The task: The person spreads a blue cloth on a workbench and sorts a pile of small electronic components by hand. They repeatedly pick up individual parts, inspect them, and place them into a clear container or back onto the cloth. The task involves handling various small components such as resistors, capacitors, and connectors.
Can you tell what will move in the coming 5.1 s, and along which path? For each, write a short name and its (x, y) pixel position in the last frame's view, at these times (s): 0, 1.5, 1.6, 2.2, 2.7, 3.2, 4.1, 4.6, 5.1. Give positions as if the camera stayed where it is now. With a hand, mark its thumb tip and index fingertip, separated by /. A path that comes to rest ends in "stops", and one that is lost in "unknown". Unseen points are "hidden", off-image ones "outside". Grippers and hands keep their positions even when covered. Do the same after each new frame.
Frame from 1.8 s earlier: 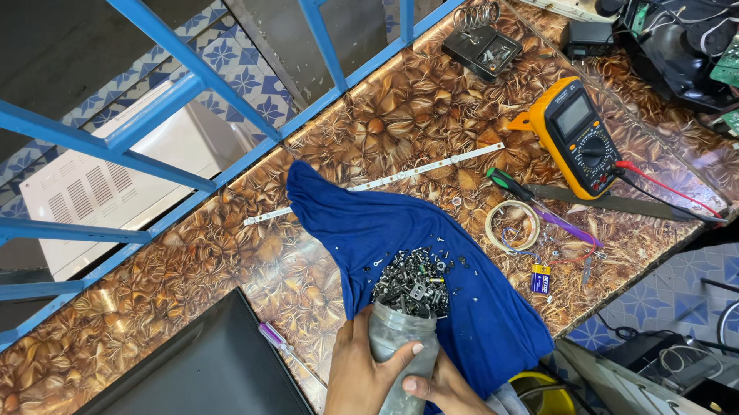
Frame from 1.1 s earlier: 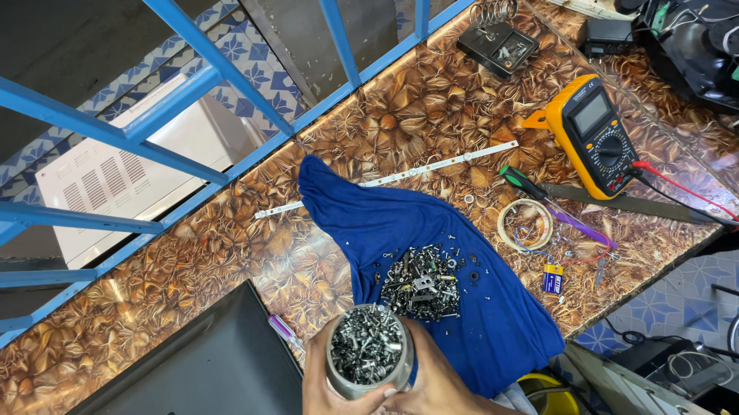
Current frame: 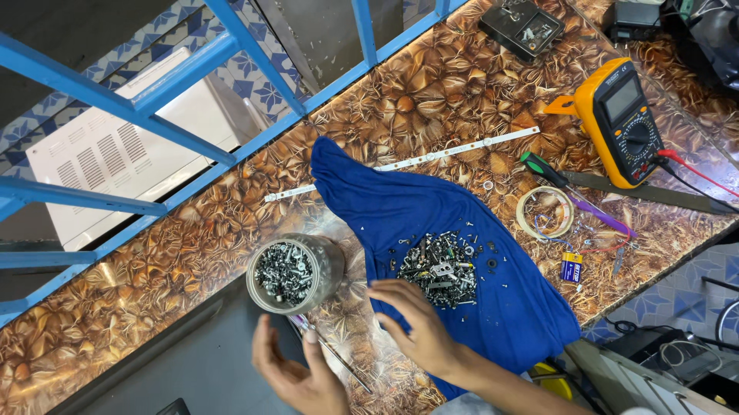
blue cloth: (450, 244) (445, 271) (449, 272) (439, 265) (439, 271) (443, 269) (435, 266) (434, 273) (433, 272)
left hand: (310, 329)/(259, 323) (394, 335)/(391, 296) (403, 343)/(409, 315) (460, 405)/(455, 401) (478, 412)/(461, 401) (446, 396)/(440, 395) outside/(442, 405) (462, 365)/(458, 365) (459, 263)/(424, 234)
right hand: (372, 321)/(364, 288) (500, 319)/(490, 305) (501, 320)/(488, 308) (510, 315)/(492, 310) (514, 311)/(497, 307) (551, 361)/(541, 349) (531, 356)/(527, 305) (535, 325)/(537, 304) (481, 284)/(476, 257)

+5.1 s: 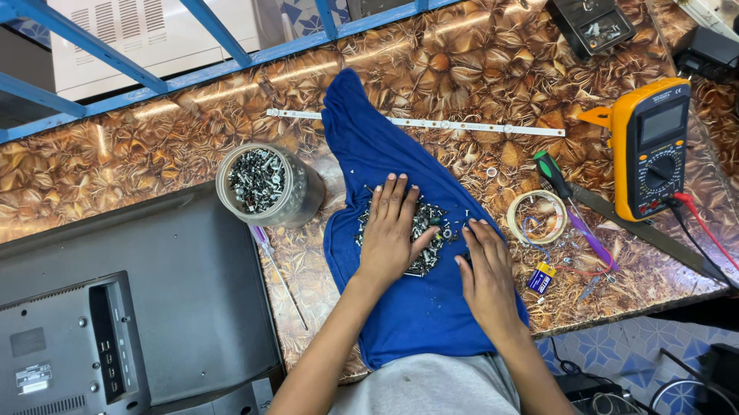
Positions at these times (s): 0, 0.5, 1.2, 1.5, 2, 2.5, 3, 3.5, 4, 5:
pile of screws and small parts: (410, 232) (411, 224) (404, 213) stops
left hand: (442, 228)/(418, 188) (446, 191)/(413, 137) (352, 171)/(335, 140) (340, 148)/(339, 125) (363, 229)/(380, 187) (352, 253)/(358, 227) (424, 286)/(442, 260) (418, 290)/(422, 266) (430, 283)/(430, 261) (437, 289)/(446, 297)
right hand: (455, 255)/(461, 228) (463, 250)/(475, 220) (462, 250)/(477, 223) (464, 250)/(478, 224) (468, 251)/(482, 222) (469, 253)/(482, 226) (468, 255)/(479, 229) stops

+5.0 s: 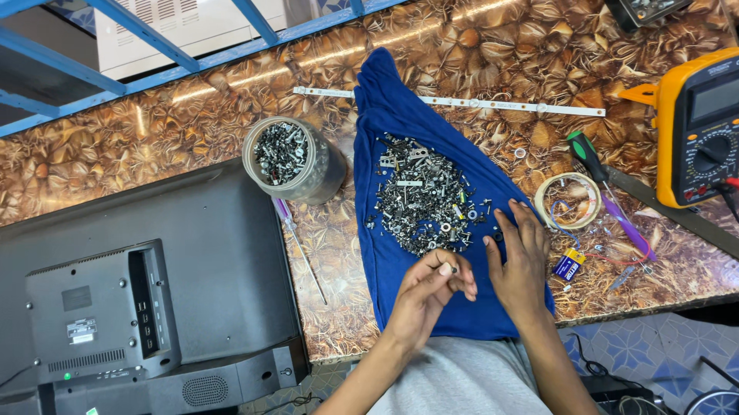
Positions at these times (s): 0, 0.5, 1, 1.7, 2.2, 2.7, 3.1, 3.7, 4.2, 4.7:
few small dark screws: (451, 267) (415, 265) (391, 273) hidden hidden hidden hidden hidden hidden hidden
left hand: (451, 265)/(460, 274) (414, 265)/(414, 265) (391, 277)/(393, 265) (443, 267)/(449, 253) (437, 268)/(441, 259) (437, 265)/(439, 262) (443, 257)/(446, 254) (438, 261)/(441, 255) (443, 259)/(441, 256) (419, 260)/(424, 258)

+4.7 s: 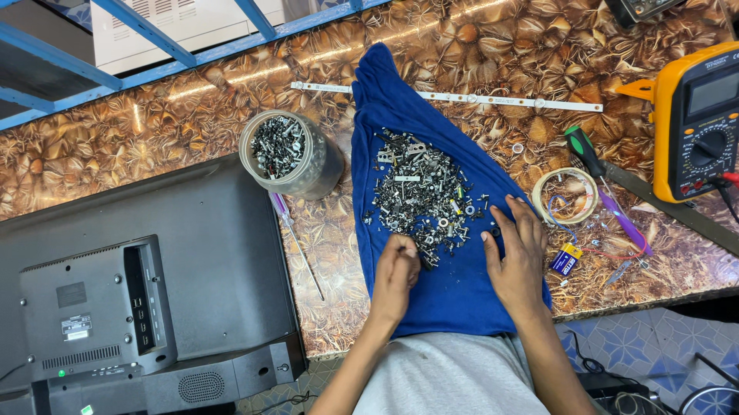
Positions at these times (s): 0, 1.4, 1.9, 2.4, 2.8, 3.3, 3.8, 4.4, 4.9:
few small dark screws: hidden hidden (426, 228) (432, 255) (452, 281) (460, 290) (442, 290) (437, 292) (393, 304)
left hand: (415, 256)/(420, 254) (422, 246)/(423, 229) (427, 231)/(428, 228) (429, 255)/(440, 262) (452, 278)/(452, 289) (457, 280)/(457, 293) (411, 261)/(453, 238) (420, 269)/(452, 241) (407, 303)/(414, 262)
right hand: (485, 233)/(491, 209) (483, 232)/(490, 209) (484, 230)/(489, 208) (486, 233)/(491, 211) (460, 296)/(452, 281) (463, 295)/(462, 288) (453, 300)/(456, 293) (459, 294)/(456, 280) (461, 274)/(452, 262)

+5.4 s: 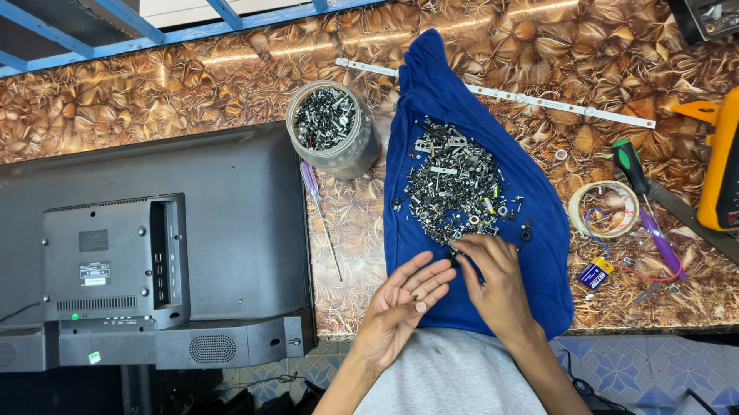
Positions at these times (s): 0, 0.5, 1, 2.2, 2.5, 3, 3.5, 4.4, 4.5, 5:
few small dark screws: (413, 299) (403, 295) (391, 288) (392, 295) (391, 293) (388, 290) (383, 289) stops
left hand: (427, 305)/(429, 255) (411, 310)/(422, 254) (396, 302)/(407, 251) (399, 306)/(412, 259) (400, 303)/(413, 258) (396, 300)/(407, 257) (393, 299)/(403, 255) (386, 291)/(397, 257) stops
right hand: (459, 259)/(450, 242) (443, 256)/(433, 237) (457, 246)/(437, 237) (439, 229)/(430, 203) (444, 254)/(431, 225) (431, 252)/(427, 238) (406, 211)/(401, 198) (458, 281)/(457, 244) (468, 274)/(473, 236) (466, 284)/(458, 259)

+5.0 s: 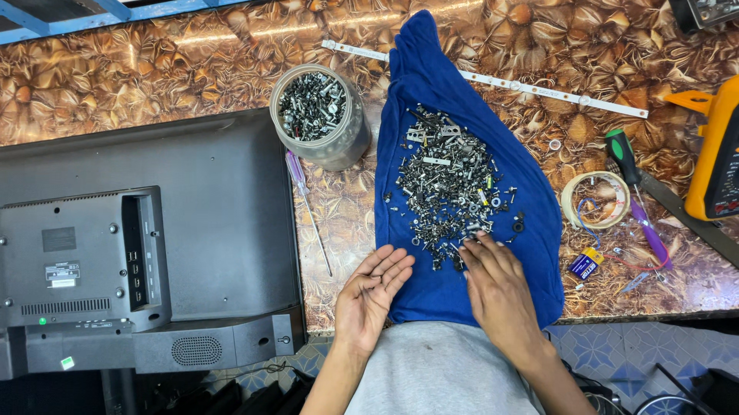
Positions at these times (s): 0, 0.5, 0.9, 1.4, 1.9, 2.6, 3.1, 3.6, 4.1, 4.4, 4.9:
right hand: (460, 277)/(452, 251) (447, 281)/(432, 253) (497, 266)/(473, 244) (478, 252)/(470, 231) (481, 255)/(471, 233) (468, 257)/(452, 229) (486, 269)/(469, 251) (507, 250)/(485, 236) (440, 253)/(452, 207) (446, 271)/(447, 234) (495, 220)/(498, 225)

